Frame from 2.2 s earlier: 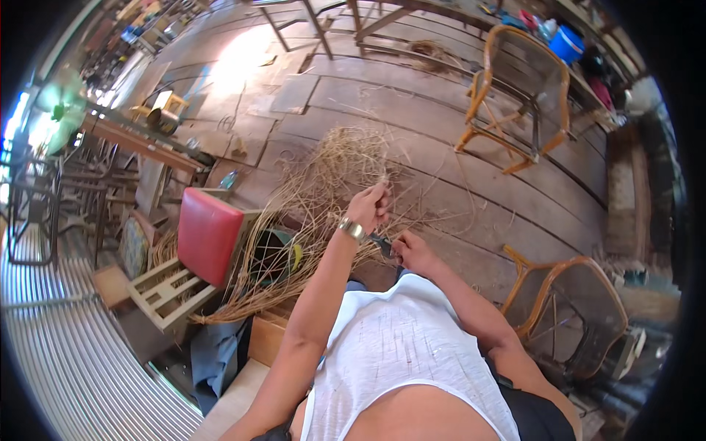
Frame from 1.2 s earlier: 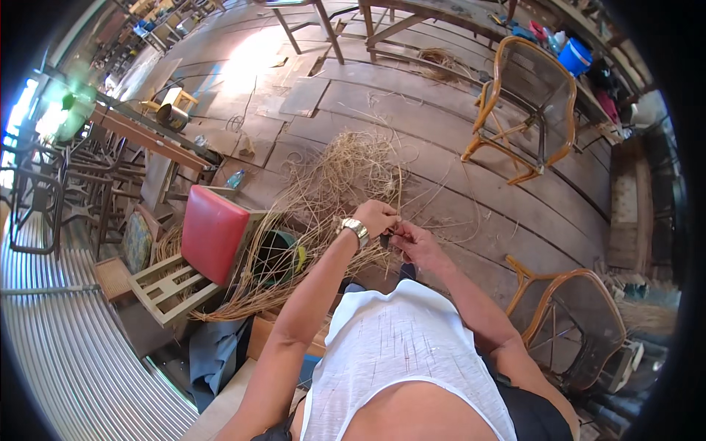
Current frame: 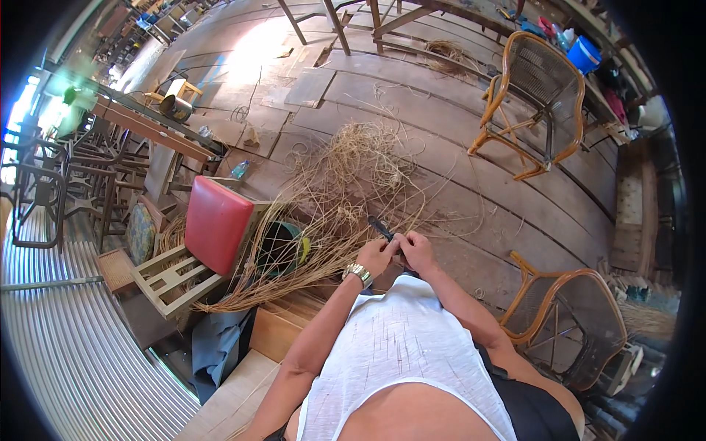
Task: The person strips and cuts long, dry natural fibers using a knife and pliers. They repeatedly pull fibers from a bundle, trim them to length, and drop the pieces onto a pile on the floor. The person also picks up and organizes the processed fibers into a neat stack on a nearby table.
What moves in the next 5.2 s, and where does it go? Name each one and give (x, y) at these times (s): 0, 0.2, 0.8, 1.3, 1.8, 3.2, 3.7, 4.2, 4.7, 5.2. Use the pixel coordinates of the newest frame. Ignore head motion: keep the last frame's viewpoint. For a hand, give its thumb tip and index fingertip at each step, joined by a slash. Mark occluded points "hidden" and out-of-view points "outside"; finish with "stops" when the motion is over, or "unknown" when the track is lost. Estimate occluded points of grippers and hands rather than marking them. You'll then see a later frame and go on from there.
black-handled knife: (385, 232) (380, 230) (411, 176) (356, 217) (374, 231) (397, 229) (549, 211) (515, 185) (446, 210) (476, 204)
long rattan strip: (397, 237) (394, 234) (356, 275) (379, 223) (368, 208) (366, 239) (368, 292) (377, 274) (390, 252) (381, 264)
left hand: (396, 244)/(388, 254) (390, 242)/(382, 250) (292, 358)/(289, 359) (356, 239)/(345, 228) (366, 195)/(369, 196) (340, 217)/(335, 210) (259, 320)/(257, 322) (350, 272)/(344, 275) (324, 275)/(322, 280) (270, 308)/(270, 312)
right hand: (397, 237)/(401, 246) (393, 231)/(396, 241) (424, 173)/(429, 184) (372, 221)/(381, 227) (383, 240)/(385, 233) (410, 233)/(406, 243) (554, 209)/(548, 212) (519, 191)/(523, 186) (457, 212)/(462, 216) (484, 203)/(487, 209)

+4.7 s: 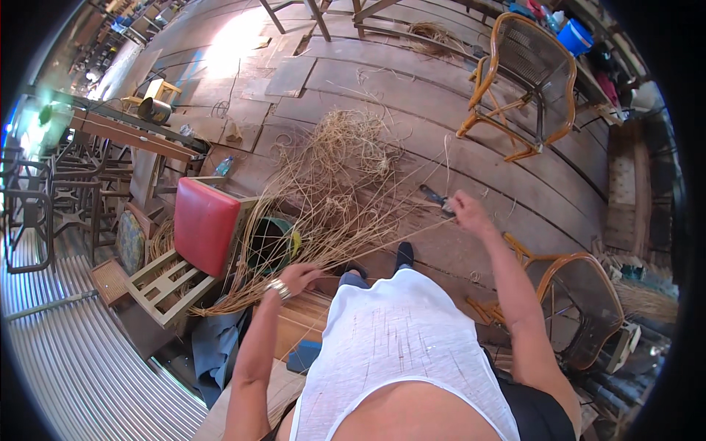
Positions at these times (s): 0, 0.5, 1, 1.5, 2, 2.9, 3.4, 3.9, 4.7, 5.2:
black-handled knife: (439, 200) (469, 192) (442, 212) (414, 218) (398, 218) (397, 226) (392, 219) (401, 222) (438, 183) (423, 189)
long rattan strip: (383, 246) (374, 258) (393, 198) (406, 225) (394, 222) (399, 238) (403, 228) (416, 231) (386, 249) (390, 247)
left hand: (318, 273)/(316, 277) (266, 308)/(266, 312) (381, 212)/(382, 212) (407, 227)/(409, 231) (390, 230)/(394, 237) (390, 241)/(389, 240) (400, 233)/(401, 240) (409, 236)/(401, 243) (309, 308)/(294, 292) (348, 275)/(342, 279)
right hand: (451, 201)/(455, 205) (477, 190)/(480, 196) (456, 214)/(458, 221) (418, 228)/(419, 236) (405, 227)/(405, 230) (408, 232)/(409, 236) (405, 227)/(413, 229) (410, 228)/(413, 240) (444, 184)/(450, 199) (435, 189)/(439, 201)

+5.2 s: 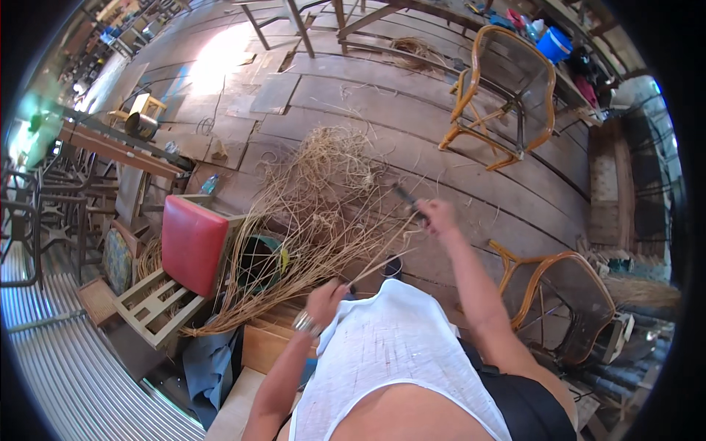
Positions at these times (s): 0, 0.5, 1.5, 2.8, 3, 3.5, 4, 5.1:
black-handled knife: (410, 202) (394, 216) (381, 230) (451, 197) (422, 221) (396, 234) (440, 222) (410, 238)
long rattan strip: (382, 260) (382, 261) (384, 243) (374, 241) (401, 225) (402, 244) (399, 262) (336, 251)
left hand: (341, 290)/(336, 294) (349, 266)/(344, 261) (386, 247)/(383, 249) (300, 292)/(301, 297) (389, 226)/(389, 233) (402, 253)/(395, 257) (353, 290)/(347, 295) (257, 269)/(261, 275)
right hand: (422, 201)/(426, 212) (404, 216)/(408, 227) (391, 229)/(396, 241) (467, 197)/(470, 200) (435, 218)/(436, 222) (407, 238)/(410, 247) (447, 221)/(446, 230) (419, 233)/(421, 235)

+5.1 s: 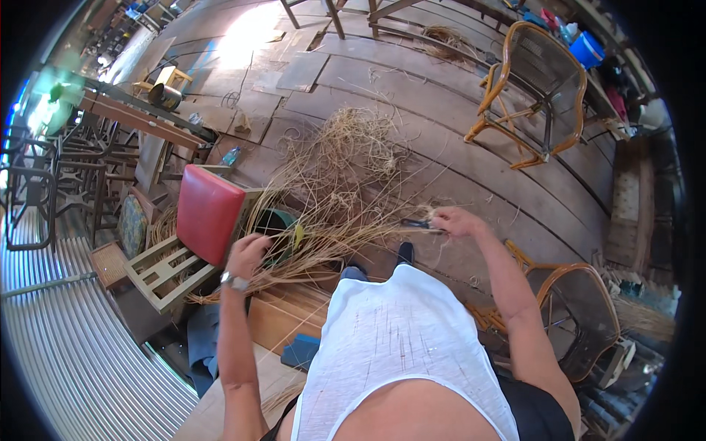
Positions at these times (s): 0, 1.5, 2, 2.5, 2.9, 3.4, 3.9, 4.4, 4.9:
black-handled knife: (425, 225) (382, 217) (422, 233) (419, 207) (365, 203) (370, 216) (364, 225) (371, 247) (390, 215)
long rattan strip: (347, 229) (347, 225) (287, 232) (330, 231) (345, 231) (338, 238) (352, 235) (313, 226) (384, 227)
left hand: (266, 240)/(269, 246) (365, 232)/(362, 227) (290, 232)/(292, 231) (320, 230)/(327, 227) (341, 237)/(347, 237) (338, 239)/(341, 239) (344, 228)/(346, 229) (315, 224)/(327, 225) (373, 234)/(386, 240)
right hand: (434, 221)/(436, 224) (394, 218)/(393, 227) (432, 234)/(434, 242) (425, 210)/(423, 218) (374, 201)/(372, 210) (376, 212)/(371, 219) (372, 223)/(370, 232) (380, 241)/(383, 248) (399, 214)/(397, 221)

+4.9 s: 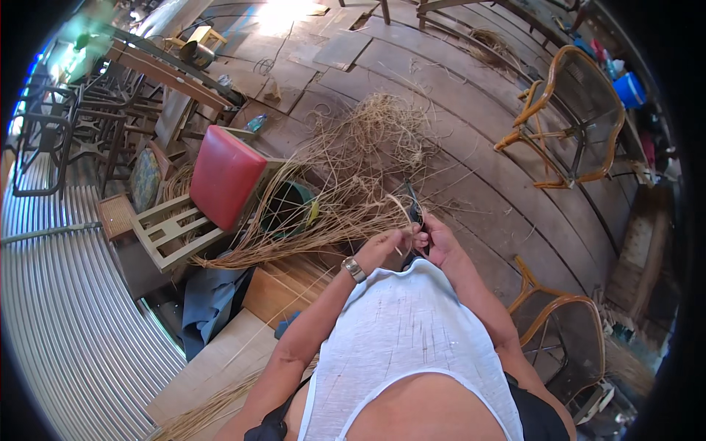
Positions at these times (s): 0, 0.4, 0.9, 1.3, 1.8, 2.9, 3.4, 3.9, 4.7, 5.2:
black-handled knife: (415, 211) (446, 205) (458, 200) (492, 284) (552, 307) (588, 254) (515, 157) (461, 161) (386, 190) (316, 220)
long rattan strip: (407, 222) (436, 238) (456, 221) (393, 239) (341, 254) (354, 264) (253, 323) (218, 377) (196, 394) (235, 322)
left hand: (395, 227)/(406, 235) (429, 241)/(432, 252) (451, 219)/(456, 230) (276, 167)/(284, 170) (106, 207)/(110, 205) (205, 255)/(207, 256) (108, 380)/(113, 383) outside outside (242, 338)/(246, 339)
right hand: (424, 211)/(420, 217) (455, 206)/(452, 213) (467, 205)/(465, 213) (496, 293)/(497, 289) (552, 312)/(550, 314) (589, 249)/(585, 257) (517, 161)/(515, 168) (456, 157)/(457, 163) (389, 180)/(393, 186) (322, 221)/(327, 225)

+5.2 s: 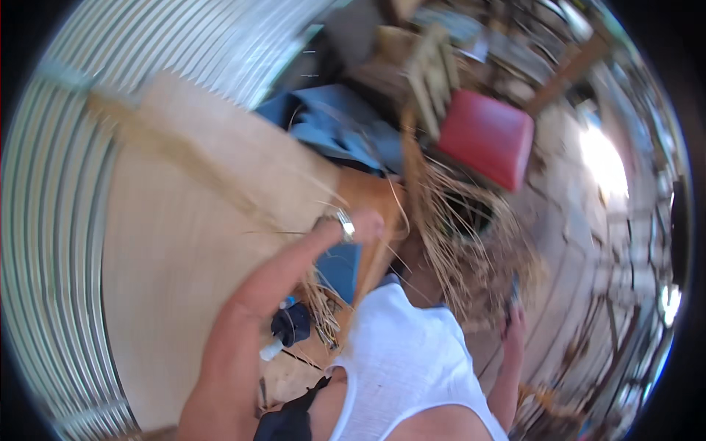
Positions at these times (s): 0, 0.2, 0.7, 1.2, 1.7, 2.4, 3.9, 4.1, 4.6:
black-handled knife: (513, 298) (484, 281) (505, 393) (487, 410) (491, 390) (507, 352) (493, 357) (490, 354) (479, 338)
long rattan strip: (393, 215) (460, 289) (446, 324) (441, 324) (438, 306) (461, 333) (486, 367) (482, 364) (479, 349)
left hand: (372, 229)/(368, 230) (455, 302)/(448, 303) (382, 233)/(368, 226) (393, 214)/(381, 201) (419, 198)/(415, 182) (420, 303)/(411, 303) (482, 367)/(473, 368) (480, 365)/(468, 365) (469, 349)/(458, 349)
right hand: (514, 305)/(510, 308) (489, 292)/(484, 295) (504, 395)/(499, 398) (488, 414)/(483, 417) (489, 392)/(483, 395) (509, 356)/(505, 353) (490, 372)/(484, 373) (486, 368)/(479, 369) (479, 349)/(472, 355)

